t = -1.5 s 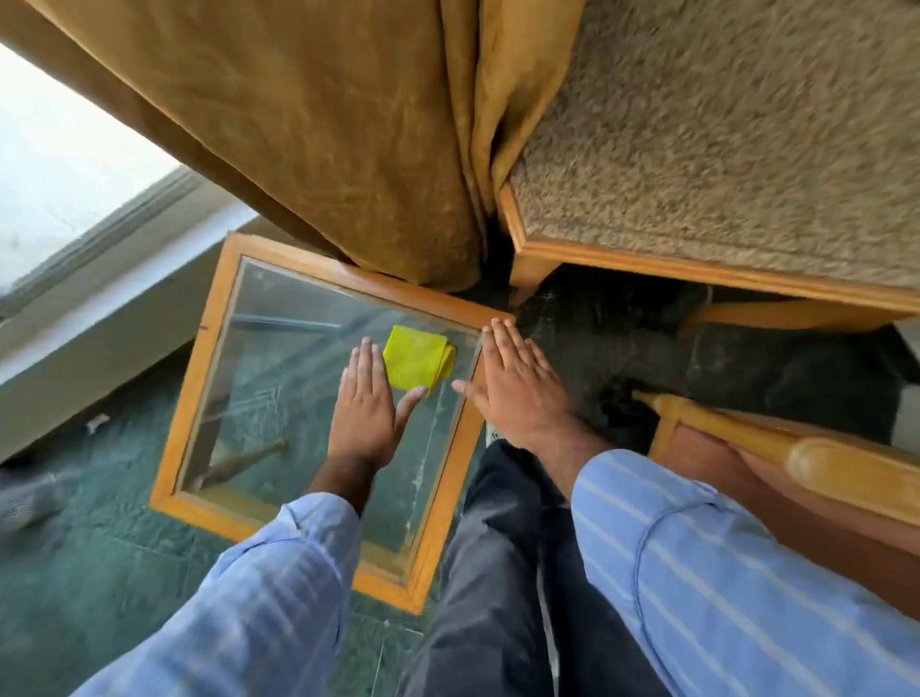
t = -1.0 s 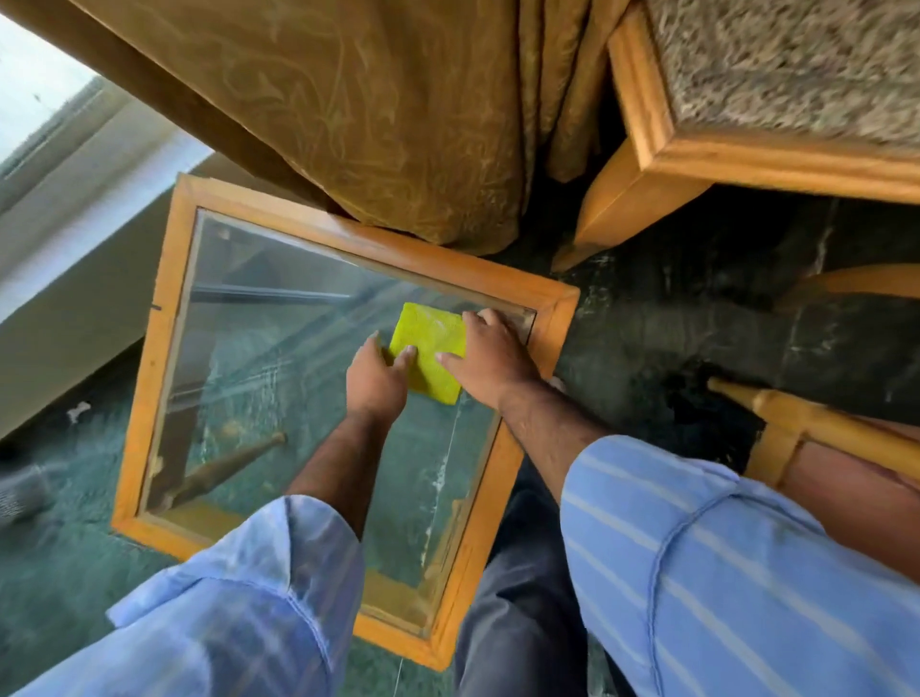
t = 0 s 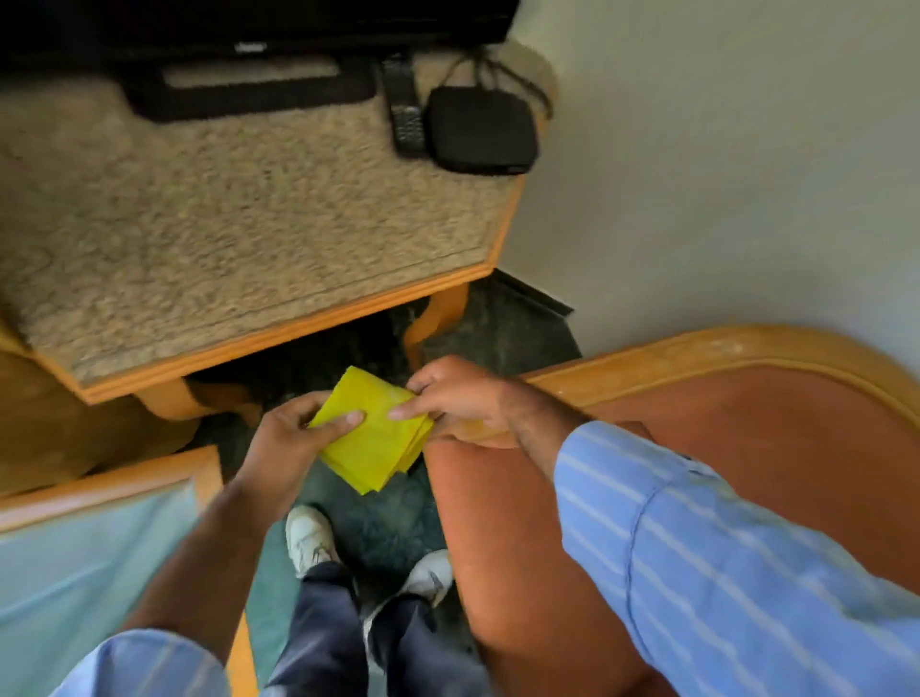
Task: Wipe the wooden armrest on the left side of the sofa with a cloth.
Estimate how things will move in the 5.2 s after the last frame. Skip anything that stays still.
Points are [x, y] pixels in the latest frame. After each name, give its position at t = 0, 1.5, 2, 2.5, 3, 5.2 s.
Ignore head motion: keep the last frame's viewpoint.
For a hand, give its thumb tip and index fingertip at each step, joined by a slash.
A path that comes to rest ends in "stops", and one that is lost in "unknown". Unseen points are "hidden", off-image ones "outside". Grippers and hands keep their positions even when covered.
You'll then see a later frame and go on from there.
folded yellow cloth: [369, 430] [546, 400] [726, 354] [576, 392] [530, 404] hidden
left hand: [379, 411]/[369, 400] [549, 426]/[554, 384] [732, 377]/[747, 332] [575, 418]/[590, 375] [549, 423]/[548, 380] unknown
right hand: [403, 413]/[414, 412] [804, 337]/[827, 320] [811, 339]/[830, 318] [808, 338]/[830, 318] [825, 343]/[847, 324] unknown

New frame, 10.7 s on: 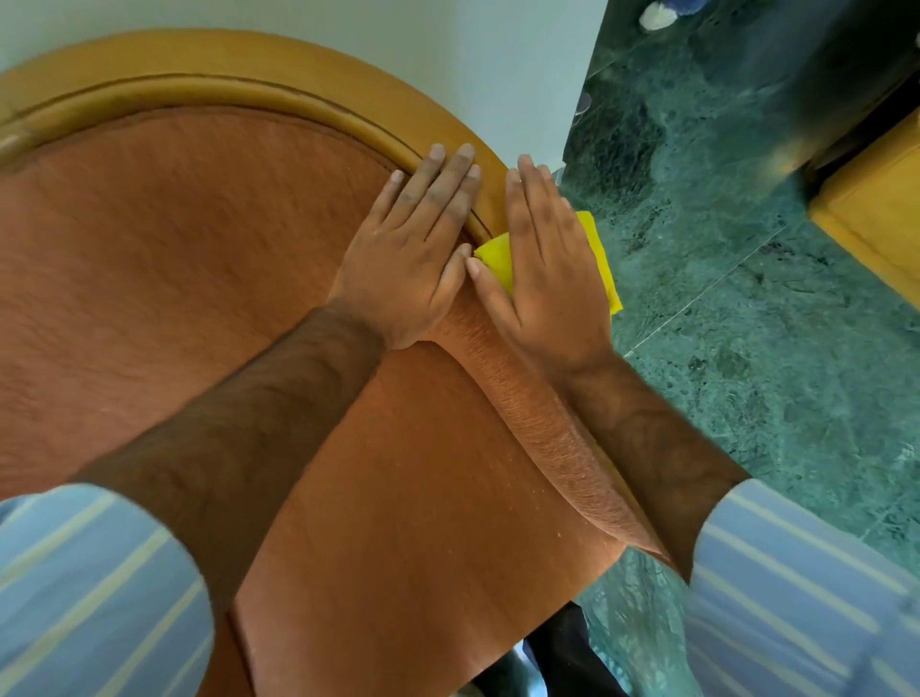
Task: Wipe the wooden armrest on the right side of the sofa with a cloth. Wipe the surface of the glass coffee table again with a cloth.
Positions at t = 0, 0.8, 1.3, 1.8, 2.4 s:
folded yellow cloth: [551, 273] [373, 340] outside outside outside
left hand: [462, 240]/[465, 170] [330, 355]/[304, 363] outside outside outside
right hand: [477, 251]/[519, 179] [404, 323]/[414, 303] outside outside outside

